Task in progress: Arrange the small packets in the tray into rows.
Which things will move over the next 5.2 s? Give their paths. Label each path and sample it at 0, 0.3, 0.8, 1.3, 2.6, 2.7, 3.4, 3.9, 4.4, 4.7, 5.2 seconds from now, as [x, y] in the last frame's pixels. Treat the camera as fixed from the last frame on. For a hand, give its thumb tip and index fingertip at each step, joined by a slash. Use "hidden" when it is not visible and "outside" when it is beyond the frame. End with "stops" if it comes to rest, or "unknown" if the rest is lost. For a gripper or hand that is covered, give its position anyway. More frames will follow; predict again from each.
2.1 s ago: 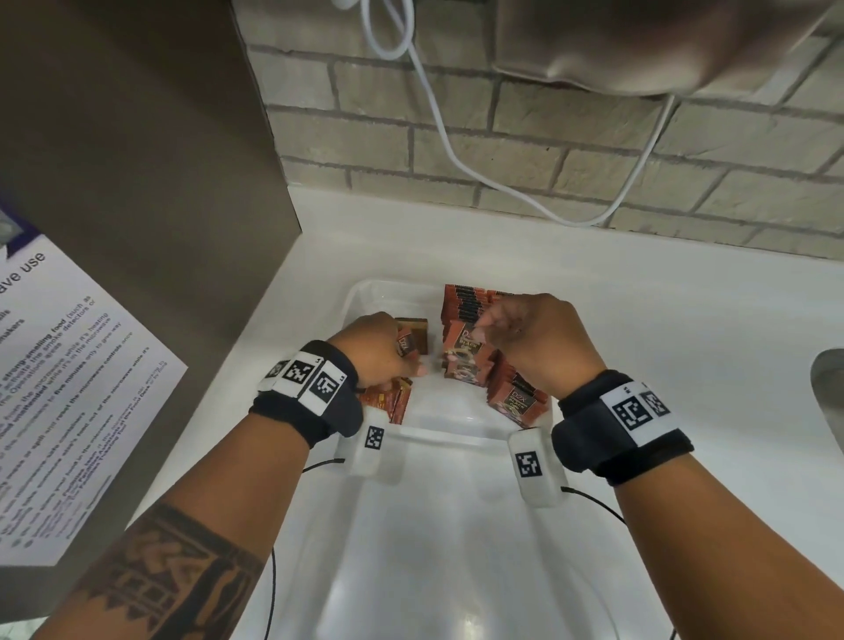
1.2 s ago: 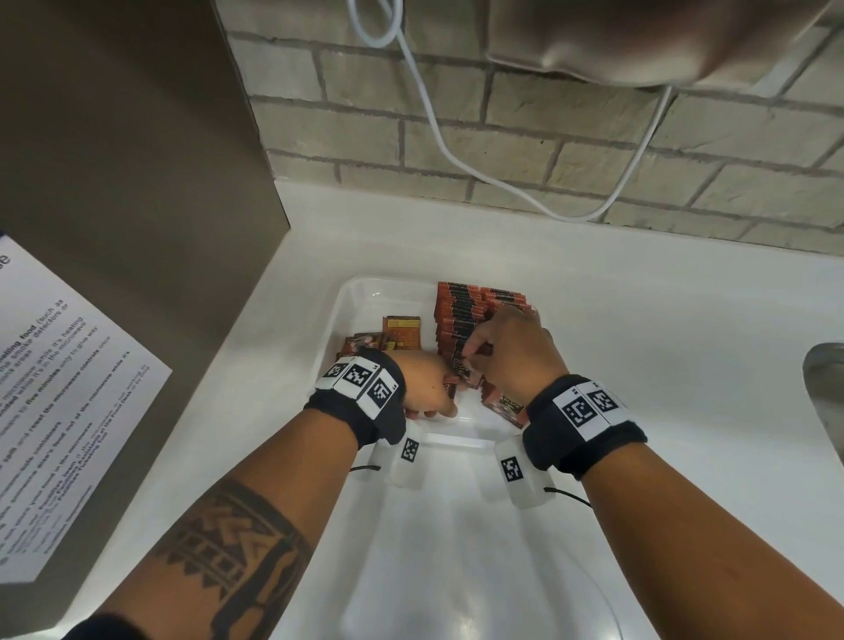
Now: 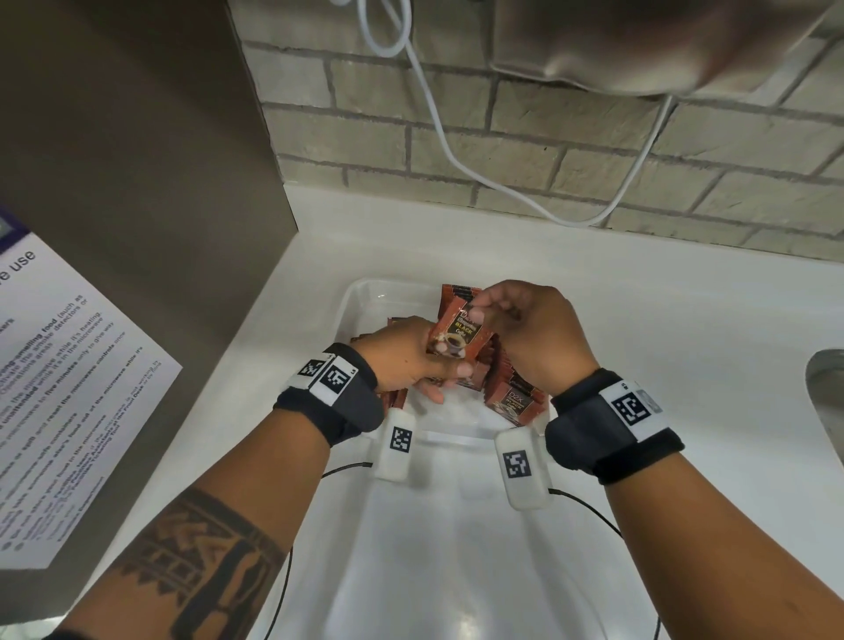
orange and black coffee packet: [459, 331] [465, 361] [467, 374] [468, 374] hidden hidden hidden hidden hidden hidden hidden
orange and black coffee packet: hidden hidden hidden hidden [464, 363] [464, 366] [472, 382] [461, 377] stops
left hand: [472, 367]/[468, 359] [435, 381]/[407, 379] [466, 410]/[453, 404] [465, 411]/[452, 405] [436, 387]/[424, 371] [428, 382]/[414, 382] [461, 414]/[450, 405] [465, 411]/[468, 397] [377, 323]/[398, 328] [396, 334]/[428, 303] [391, 368]/[406, 336]
right hand: [475, 308]/[473, 308] [483, 340]/[470, 349] [471, 356]/[462, 369] [469, 360]/[467, 360] [486, 342]/[479, 347] [486, 353]/[476, 359] [474, 366]/[467, 366] [476, 351]/[473, 354] [395, 414]/[405, 397] [387, 405]/[398, 413] [389, 396]/[399, 381]

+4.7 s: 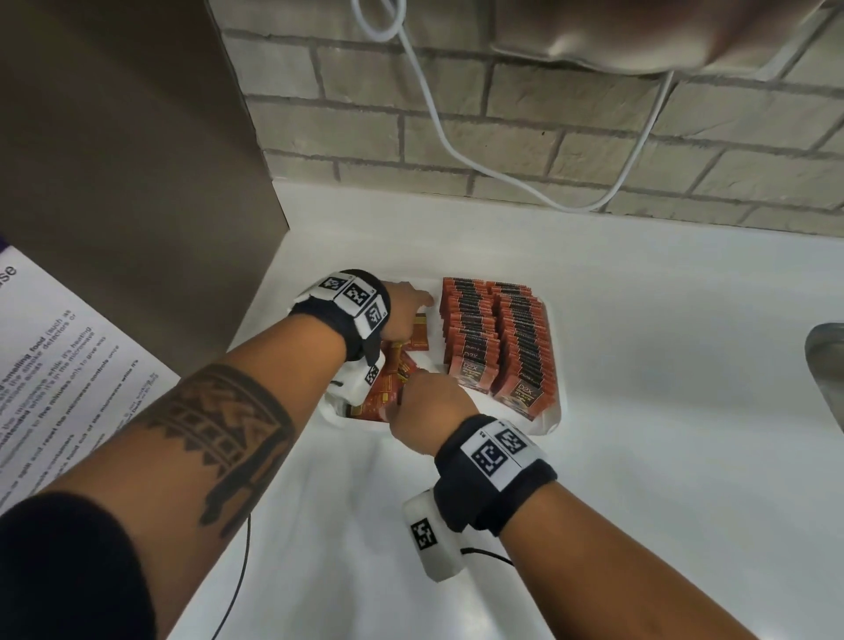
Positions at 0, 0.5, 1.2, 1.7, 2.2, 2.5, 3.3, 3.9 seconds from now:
bunch of orange and black coffee packets: hidden hidden [392, 343] [364, 317] [333, 325] [326, 323] [400, 298] [415, 293]
left hand: [399, 331]/[429, 297] [396, 366]/[409, 332] [388, 358]/[394, 347] [377, 301]/[382, 295] [339, 301]/[338, 295] [330, 297]/[326, 294] [394, 291]/[415, 287] [416, 303]/[419, 273]
right hand: [396, 405]/[408, 413] [397, 396]/[406, 379] [393, 395]/[410, 377] [383, 392]/[394, 389] [385, 376]/[389, 368] [405, 381]/[405, 388] [428, 284]/[425, 288] [413, 281]/[435, 269]

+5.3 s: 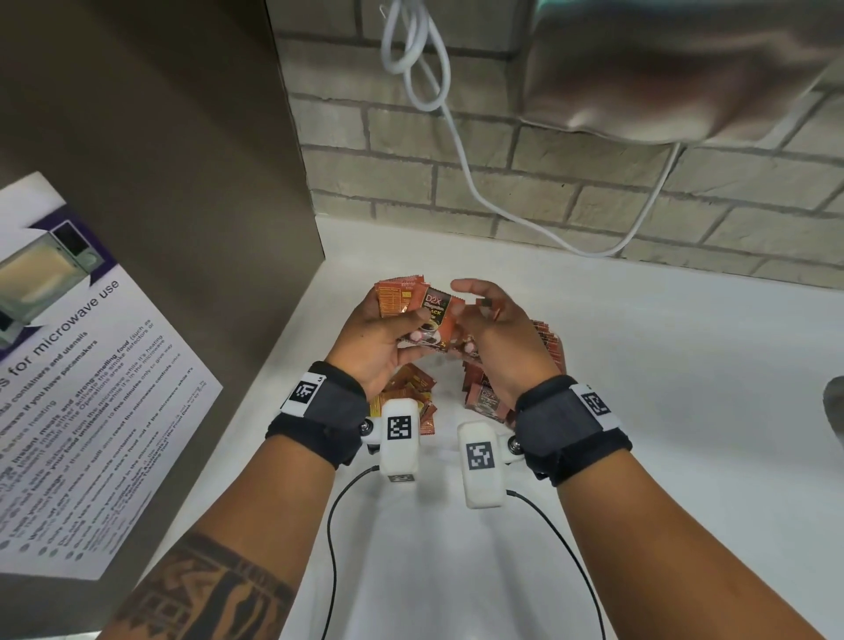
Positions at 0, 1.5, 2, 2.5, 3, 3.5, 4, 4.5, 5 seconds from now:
bunch of orange and black coffee packets: [418, 310] [418, 322] [475, 331] [473, 315] [455, 360] [428, 299] [423, 322] [422, 309] [395, 323]
left hand: [428, 314]/[424, 296] [434, 339]/[433, 310] [425, 309]/[431, 296] [444, 340]/[441, 314] [462, 385]/[491, 311] [463, 336]/[423, 241] [443, 317]/[451, 298] [449, 339]/[451, 308] [427, 330]/[418, 336]
right hand: [454, 310]/[452, 286] [451, 318]/[459, 297] [442, 352]/[439, 327] [459, 313]/[468, 291] [429, 347]/[419, 336] [442, 307]/[437, 306] [451, 303]/[454, 286] [453, 289]/[444, 292] [459, 279]/[451, 283]

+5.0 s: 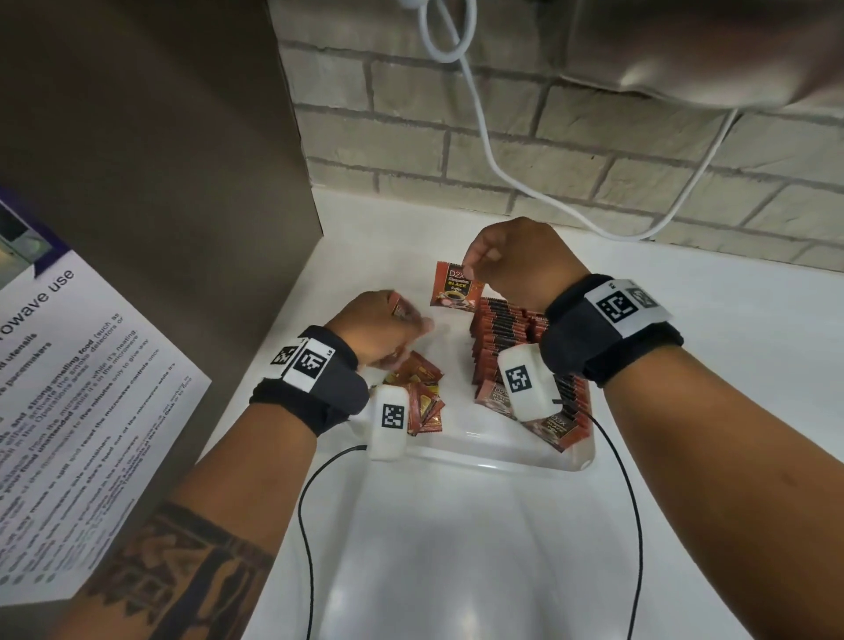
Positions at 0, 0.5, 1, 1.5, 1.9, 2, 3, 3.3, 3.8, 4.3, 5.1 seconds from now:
bunch of orange and black coffee packets: [401, 313] [432, 350] [434, 346] [428, 302] [418, 289] [416, 291] [434, 352] [433, 353] [435, 301] [407, 331] [433, 353]
orange and black coffee packet: [456, 286] [450, 308] [460, 309] [460, 309] [460, 309] [460, 309] hidden hidden hidden hidden hidden
orange and black coffee packet: hidden hidden hidden [431, 287] [438, 279] [439, 274] [451, 302] [455, 308] [455, 308] [455, 308] hidden
orange and black coffee packet: hidden hidden hidden hidden hidden hidden hidden hidden [444, 287] [457, 284] [450, 311]
left hand: [437, 322]/[426, 328] [455, 335]/[444, 344] [449, 328]/[440, 329] [451, 315]/[450, 306] [450, 321]/[451, 296] [448, 321]/[448, 302] [465, 335]/[449, 345] [460, 337]/[445, 343] [463, 319]/[464, 307] [442, 333]/[418, 344] [462, 345]/[441, 349]
right hand: [475, 265]/[465, 269] [462, 299]/[463, 305] [467, 298]/[462, 289] [443, 294]/[448, 288] [448, 272]/[456, 269] [450, 265]/[459, 263] [471, 300]/[458, 306] [470, 290]/[458, 290] [453, 290]/[459, 285] [466, 270]/[464, 271] [464, 297]/[457, 304]

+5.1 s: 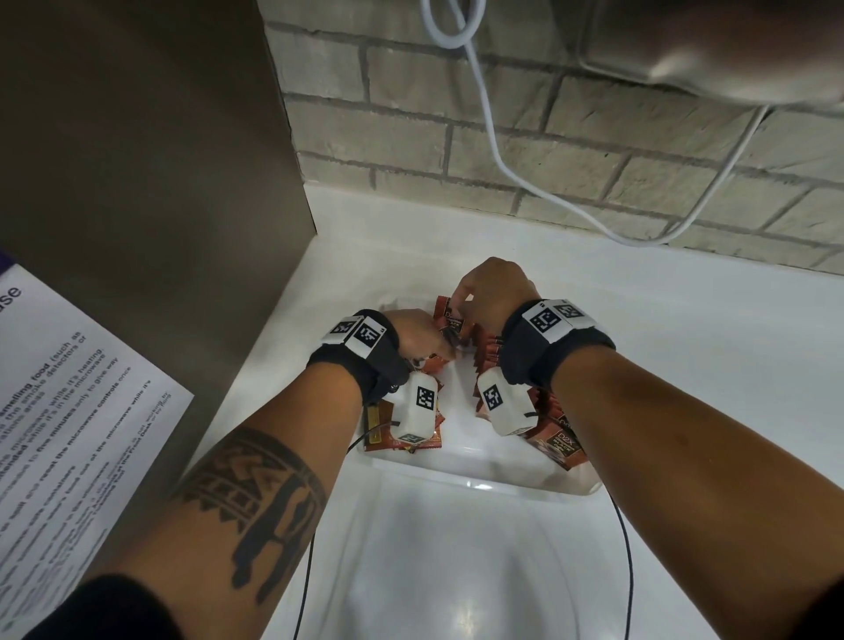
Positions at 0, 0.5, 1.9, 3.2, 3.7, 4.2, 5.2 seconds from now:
orange and black coffee packet: hidden hidden hidden [444, 292] [449, 307] [454, 322] [455, 327]
left hand: [463, 355]/[440, 358] [451, 355]/[438, 363] [454, 358]/[439, 364] [459, 335]/[467, 324] [441, 350]/[406, 363] [443, 364]/[441, 365] [441, 348]/[431, 349]
right hand: [465, 304]/[458, 312] [480, 284]/[466, 292] [471, 299]/[465, 306] [460, 282]/[462, 282] [468, 285]/[466, 291] [474, 306]/[463, 316] [492, 288]/[474, 297]

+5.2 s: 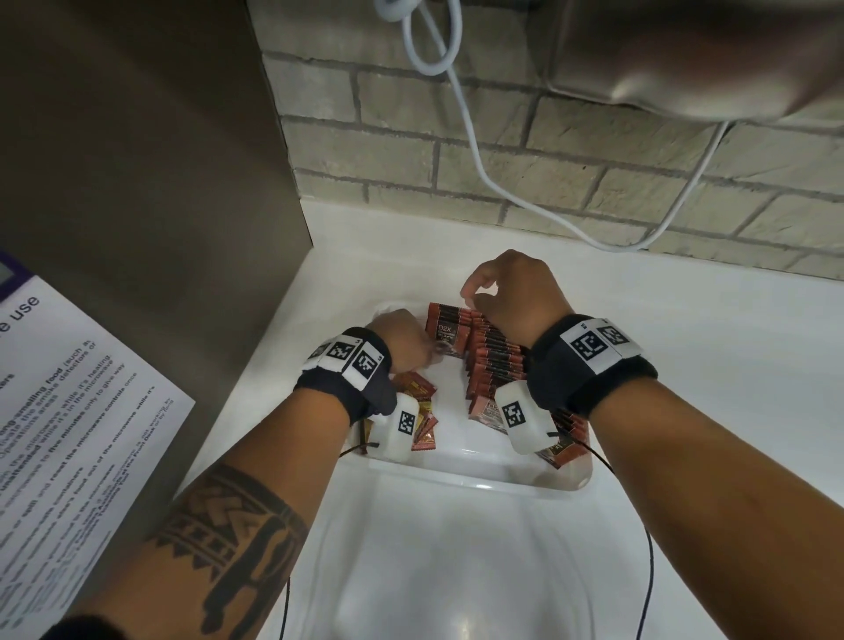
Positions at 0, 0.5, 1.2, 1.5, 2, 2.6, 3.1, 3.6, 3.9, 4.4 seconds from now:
bunch of orange and yellow packets: [414, 410] [414, 410] [434, 420] [436, 414] [430, 416] [413, 389] [466, 384] [474, 395] [453, 390] [423, 361]
left hand: [433, 353]/[423, 354] [401, 433]/[416, 365] [410, 425]/[395, 398] [411, 440]/[395, 405] [418, 425]/[396, 386] [411, 401]/[391, 379] [468, 356]/[469, 356] [443, 328]/[468, 345] [430, 347]/[442, 350] [412, 326]/[413, 330]
right hand: [479, 294]/[463, 302] [456, 412]/[442, 423] [431, 448]/[441, 429] [431, 439]/[428, 431] [429, 443]/[436, 424] [426, 444]/[435, 415] [481, 315]/[482, 290] [453, 370]/[465, 319] [449, 364]/[459, 319] [473, 335]/[484, 325]

